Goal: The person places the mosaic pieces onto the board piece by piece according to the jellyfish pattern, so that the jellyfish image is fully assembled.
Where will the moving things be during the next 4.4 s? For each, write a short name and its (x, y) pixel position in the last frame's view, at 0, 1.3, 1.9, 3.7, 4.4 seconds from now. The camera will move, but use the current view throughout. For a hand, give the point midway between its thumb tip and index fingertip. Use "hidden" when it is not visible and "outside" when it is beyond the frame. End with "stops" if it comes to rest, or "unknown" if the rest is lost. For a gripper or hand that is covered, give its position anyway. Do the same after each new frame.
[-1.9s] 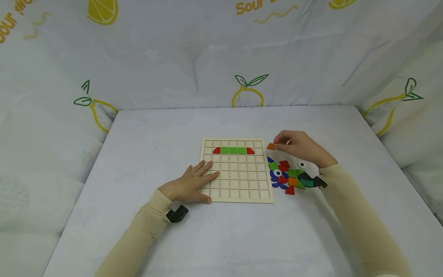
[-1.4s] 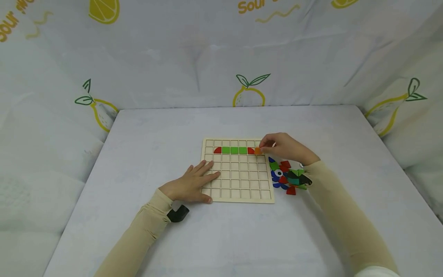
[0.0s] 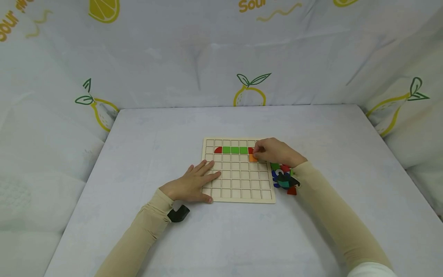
red quarter-circle tile: (286, 167) (286, 167) (286, 167) (286, 165) (280, 144)
right hand: (260, 157) (277, 150) (291, 154) (291, 165) (283, 145)

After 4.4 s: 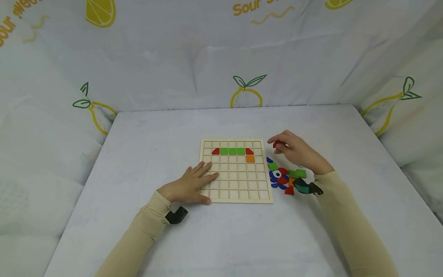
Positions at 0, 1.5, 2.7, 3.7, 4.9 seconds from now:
red quarter-circle tile: (276, 144) (256, 151) (250, 166) stops
right hand: (279, 145) (260, 154) (256, 166) (260, 167) (280, 163)

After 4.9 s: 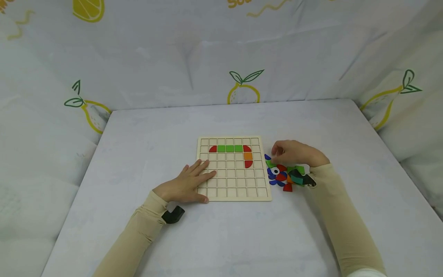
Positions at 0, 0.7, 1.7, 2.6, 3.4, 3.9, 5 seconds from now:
right hand: (278, 160) (277, 160) (273, 158) (276, 161) (285, 158) (301, 158) (261, 142)

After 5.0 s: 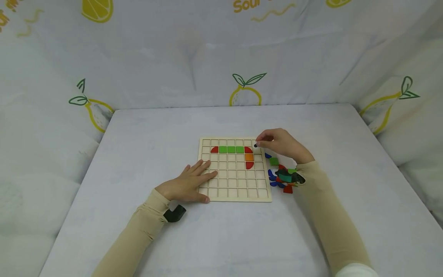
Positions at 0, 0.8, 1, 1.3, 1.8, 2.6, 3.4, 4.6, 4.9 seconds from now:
round white eye piece: (256, 145) (240, 156) stops
round white eye piece: (276, 172) (276, 172) (276, 172) (276, 172) (276, 172) (276, 172) (276, 171) (253, 153) (240, 150)
right hand: (262, 143) (245, 153) (244, 154) (245, 156) (245, 152) (275, 160) (278, 172) (256, 157) (243, 153)

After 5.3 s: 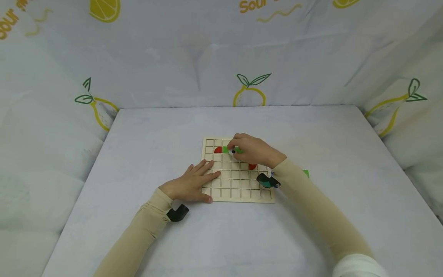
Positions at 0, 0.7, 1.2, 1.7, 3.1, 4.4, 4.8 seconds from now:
round white eye piece: (233, 152) (225, 157) stops
right hand: (235, 154) (228, 160) (229, 160) (231, 153) (291, 162) (299, 181) (298, 177)

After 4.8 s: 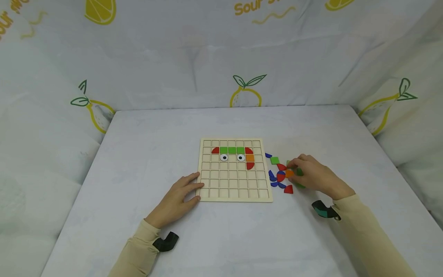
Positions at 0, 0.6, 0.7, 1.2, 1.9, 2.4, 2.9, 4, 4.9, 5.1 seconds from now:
orange square tile: (289, 173) (290, 167) (287, 163) (250, 144) (220, 143) (215, 152) (215, 156) stops
right hand: (295, 176) (294, 172) (291, 167) (256, 148) (224, 146) (218, 154) (218, 157) (216, 158) (250, 148) (262, 148)

